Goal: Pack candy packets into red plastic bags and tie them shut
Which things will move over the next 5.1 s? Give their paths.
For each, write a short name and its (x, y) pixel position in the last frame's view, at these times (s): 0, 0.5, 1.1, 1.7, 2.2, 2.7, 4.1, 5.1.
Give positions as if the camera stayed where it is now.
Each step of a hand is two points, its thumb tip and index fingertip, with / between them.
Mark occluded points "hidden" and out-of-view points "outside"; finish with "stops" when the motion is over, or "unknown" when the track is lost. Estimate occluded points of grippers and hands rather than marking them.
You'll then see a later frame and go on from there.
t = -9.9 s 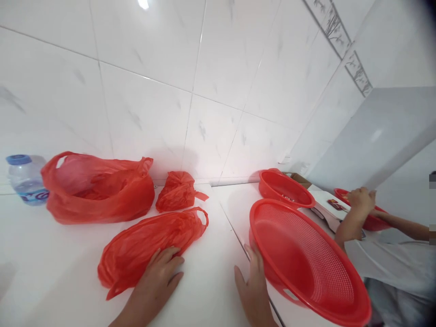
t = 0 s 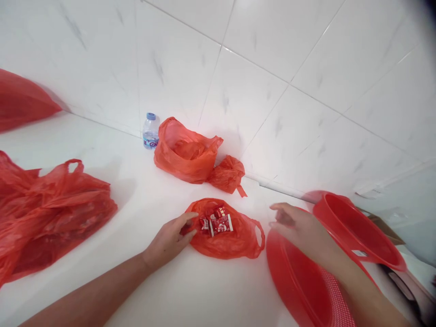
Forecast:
red plastic bag: (223, 233) (225, 232) (224, 232) (222, 232) (223, 233) (247, 228) (215, 243) (220, 210)
gold and red candy packet: hidden hidden (303, 260) (210, 225) (210, 225) hidden hidden hidden
left hand: (191, 230)/(197, 216) (192, 229)/(197, 216) (193, 230)/(198, 215) (192, 230)/(197, 215) (192, 228)/(197, 215) (203, 179)/(198, 155) (203, 233)/(208, 216) (207, 191)/(210, 189)

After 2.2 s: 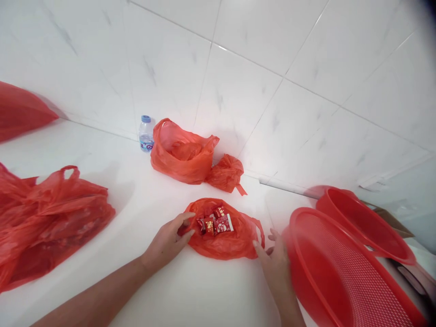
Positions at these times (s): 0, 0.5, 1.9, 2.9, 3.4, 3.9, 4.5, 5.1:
red plastic bag: (222, 233) (242, 228) (212, 244) (218, 210) (215, 220) (213, 226) stops
left hand: (190, 230)/(194, 216) (194, 180)/(187, 156) (199, 235)/(205, 217) (204, 192)/(207, 189) (204, 203)/(203, 199) (201, 195)/(206, 194) (216, 207)/(211, 192) (207, 200)/(205, 209)
right hand: (257, 241)/(268, 232) (324, 223)/(320, 222) (227, 224)/(231, 207) (246, 199)/(234, 193) (243, 201)/(237, 205) (233, 204)/(224, 203) (227, 202)/(225, 211) (232, 202)/(224, 202)

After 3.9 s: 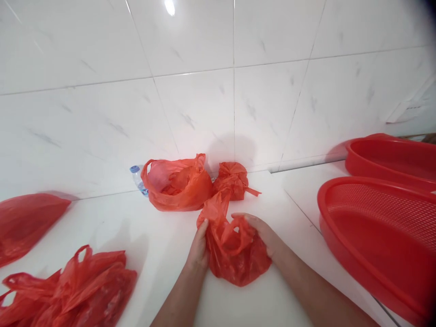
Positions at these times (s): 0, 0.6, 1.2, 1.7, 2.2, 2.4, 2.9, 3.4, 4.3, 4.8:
red plastic bag: (235, 250) (239, 254) (238, 251) (240, 249) (242, 250) (240, 252) (240, 255) (243, 254) (240, 254) (244, 245)
left hand: (210, 220)/(217, 216) (230, 227)/(219, 212) (218, 223)/(220, 233) (229, 231)/(226, 224) (232, 231)/(227, 237) (226, 226)/(223, 235) (232, 233)/(235, 226) (224, 238)/(237, 233) (224, 241)/(235, 230) (228, 232)/(232, 220)
right hand: (245, 216)/(237, 218) (240, 215)/(243, 226) (245, 213)/(237, 217) (246, 212)/(240, 217) (246, 212)/(238, 216) (242, 223)/(235, 217) (239, 233)/(233, 221) (245, 220)/(235, 215) (241, 227)/(236, 222) (254, 212)/(246, 208)

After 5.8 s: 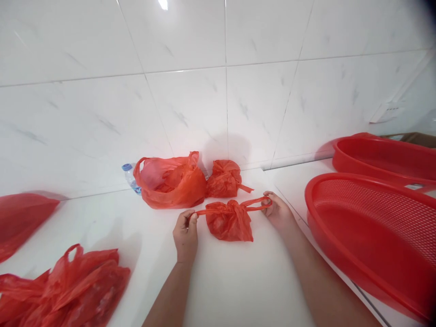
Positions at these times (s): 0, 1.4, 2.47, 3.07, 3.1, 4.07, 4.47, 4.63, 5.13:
red plastic bag: (229, 222) (229, 227) (38, 301) (42, 295) stops
left hand: (195, 215)/(195, 212) (232, 239)/(214, 205) (13, 295)/outside (65, 317)/(54, 279) (64, 313)/(39, 279) (204, 220)/(202, 193) (200, 205)/(199, 190) (175, 181)/(182, 175) (167, 181)/(172, 182)
right hand: (268, 195)/(266, 195) (242, 218)/(238, 217) (243, 210)/(239, 208) (236, 219)/(233, 220) (236, 219)/(233, 220) (234, 217)/(233, 219) stops

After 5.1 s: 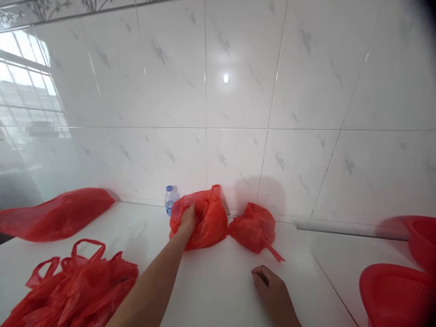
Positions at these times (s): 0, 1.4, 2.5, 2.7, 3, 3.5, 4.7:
large red bag of plastic bags: (201, 219) (209, 233) (207, 214) stops
red plastic bag: hidden (198, 207) (215, 271) (232, 278) (233, 284) (242, 278) outside
left hand: (197, 209)/(200, 212) (205, 200)/(202, 204) (197, 261)/(199, 254) (215, 272)/(217, 271) (220, 277)/(224, 275) (205, 271)/(205, 269) outside
right hand: (254, 273)/(253, 281) (223, 245)/(226, 240) unknown

